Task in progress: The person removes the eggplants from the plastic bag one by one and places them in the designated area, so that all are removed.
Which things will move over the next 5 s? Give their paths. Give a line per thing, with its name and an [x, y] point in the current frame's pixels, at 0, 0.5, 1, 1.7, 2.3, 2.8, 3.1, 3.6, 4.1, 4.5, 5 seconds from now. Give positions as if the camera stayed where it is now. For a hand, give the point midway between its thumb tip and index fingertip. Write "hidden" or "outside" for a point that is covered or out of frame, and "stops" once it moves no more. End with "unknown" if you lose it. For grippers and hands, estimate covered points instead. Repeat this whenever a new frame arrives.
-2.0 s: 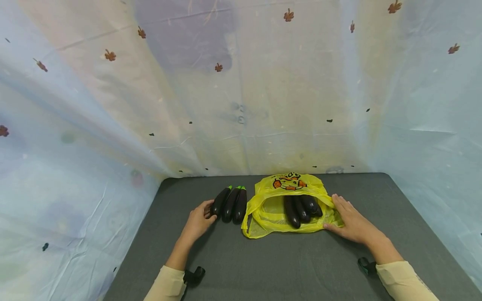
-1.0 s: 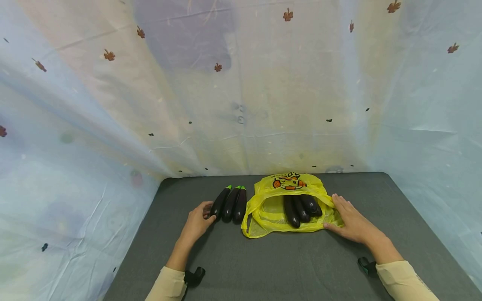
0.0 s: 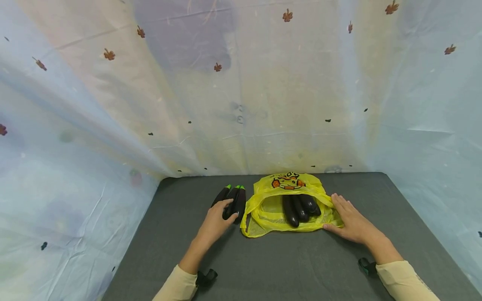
left hand: [232, 208] [247, 209] [259, 212] [274, 215] [284, 215] [289, 216] [290, 215] [291, 214] [290, 215] [288, 216] [282, 216]

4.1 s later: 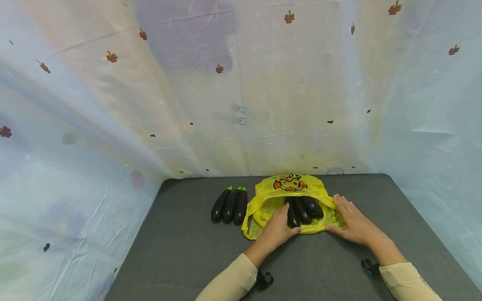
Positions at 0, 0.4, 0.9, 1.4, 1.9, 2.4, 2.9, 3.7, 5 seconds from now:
slender eggplant with pale stem: [292, 212] [289, 212] [284, 212] [279, 212] [275, 212] [271, 215] [265, 216] [249, 209] [212, 196]
left hand: [292, 217] [289, 218] [283, 218] [275, 218] [269, 218] [264, 220] [254, 221] [235, 215] [201, 204]

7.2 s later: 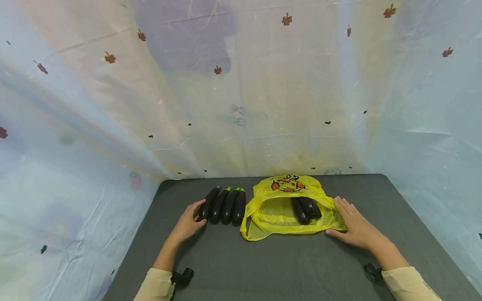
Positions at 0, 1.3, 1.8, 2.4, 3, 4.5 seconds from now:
left hand: [202, 211] [202, 209] [210, 206] [231, 205] [252, 205] [293, 208]

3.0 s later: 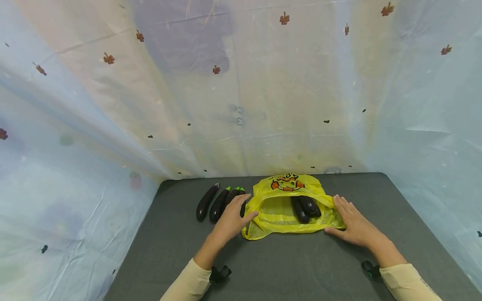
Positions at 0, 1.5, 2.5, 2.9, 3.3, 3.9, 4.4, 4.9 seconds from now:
left hand: [252, 205] [292, 207] [307, 206] [309, 205] [309, 206] [309, 205] [306, 204] [303, 203]

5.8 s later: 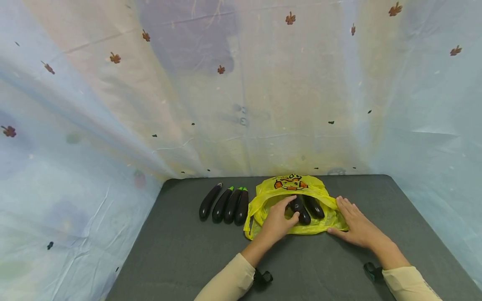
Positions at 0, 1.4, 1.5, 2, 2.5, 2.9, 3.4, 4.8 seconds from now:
dark eggplant with green cap: [295, 204] [276, 206] [274, 206] [264, 204] [251, 199] [239, 194] [220, 193] [198, 196]
left hand: [297, 205] [271, 212] [269, 213] [258, 211] [244, 207] [230, 203] [212, 201] [191, 201]

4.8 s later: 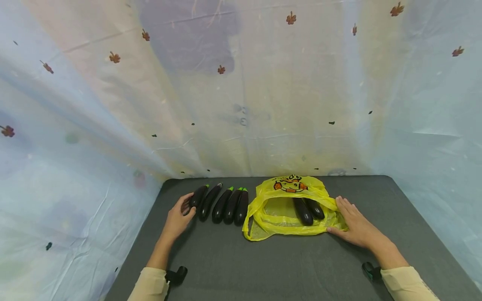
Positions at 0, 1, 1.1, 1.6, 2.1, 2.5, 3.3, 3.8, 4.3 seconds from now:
left hand: [191, 201] [188, 211] [189, 212] [191, 213] [190, 214] [190, 212] [201, 204] [222, 204] [241, 206]

